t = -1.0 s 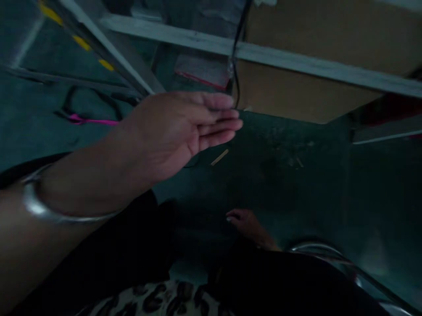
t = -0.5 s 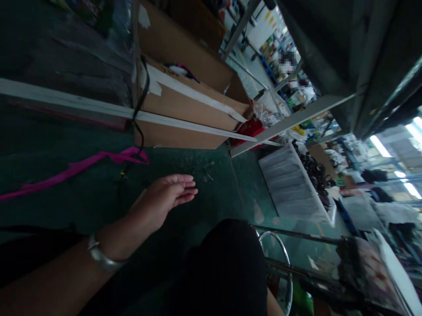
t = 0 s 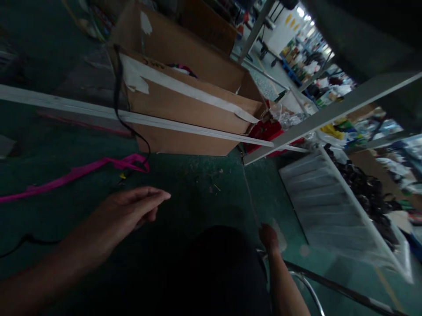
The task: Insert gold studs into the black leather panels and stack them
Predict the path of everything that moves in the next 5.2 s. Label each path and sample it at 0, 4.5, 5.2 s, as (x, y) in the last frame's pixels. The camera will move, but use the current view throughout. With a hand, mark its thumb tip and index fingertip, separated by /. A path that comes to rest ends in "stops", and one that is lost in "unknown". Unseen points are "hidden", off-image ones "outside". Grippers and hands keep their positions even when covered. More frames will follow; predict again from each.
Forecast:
right hand: (257, 227)/(260, 225) (286, 197)/(286, 196) (280, 192)/(281, 193)

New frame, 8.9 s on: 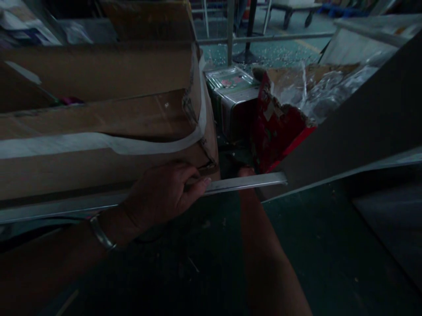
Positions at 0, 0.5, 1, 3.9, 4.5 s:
left hand: (208, 181)/(198, 183) (207, 182)/(197, 177) (159, 269)/(177, 253) unknown

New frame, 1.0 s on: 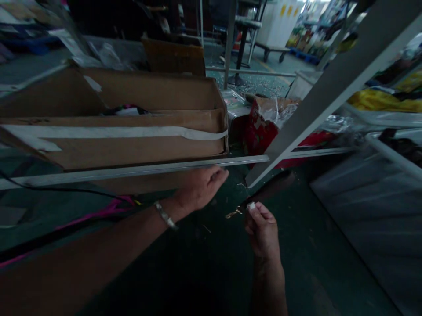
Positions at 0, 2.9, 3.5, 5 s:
left hand: (227, 172)/(223, 180) (75, 169)/(90, 183) (241, 160)/(236, 155) (243, 155)/(242, 152)

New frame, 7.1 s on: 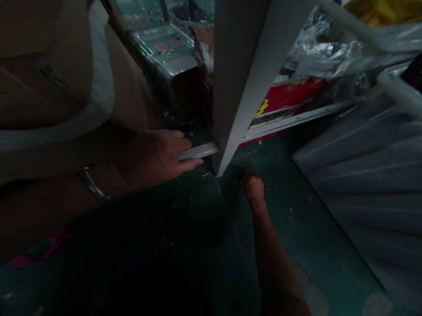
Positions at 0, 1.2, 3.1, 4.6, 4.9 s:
left hand: (201, 160)/(185, 157) (195, 154)/(189, 146) (153, 285)/(158, 291) (152, 296)/(159, 292) (155, 293)/(161, 291)
right hand: (247, 178)/(245, 174) (241, 210)/(244, 204) (231, 223)/(234, 217) (236, 215)/(240, 212) (241, 226)/(243, 223)

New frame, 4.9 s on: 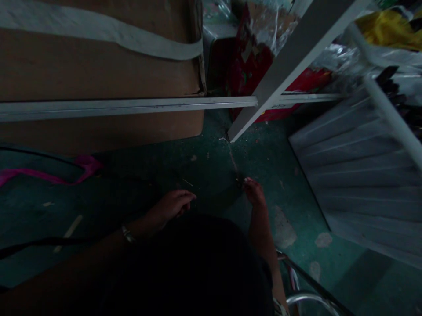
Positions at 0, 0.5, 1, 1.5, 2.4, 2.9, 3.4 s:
right hand: (245, 179)/(245, 179) (235, 176)/(238, 175) (234, 171)/(236, 170) (240, 185)/(242, 185) (245, 175)/(243, 176) (239, 168)/(241, 168) (236, 172)/(239, 174)

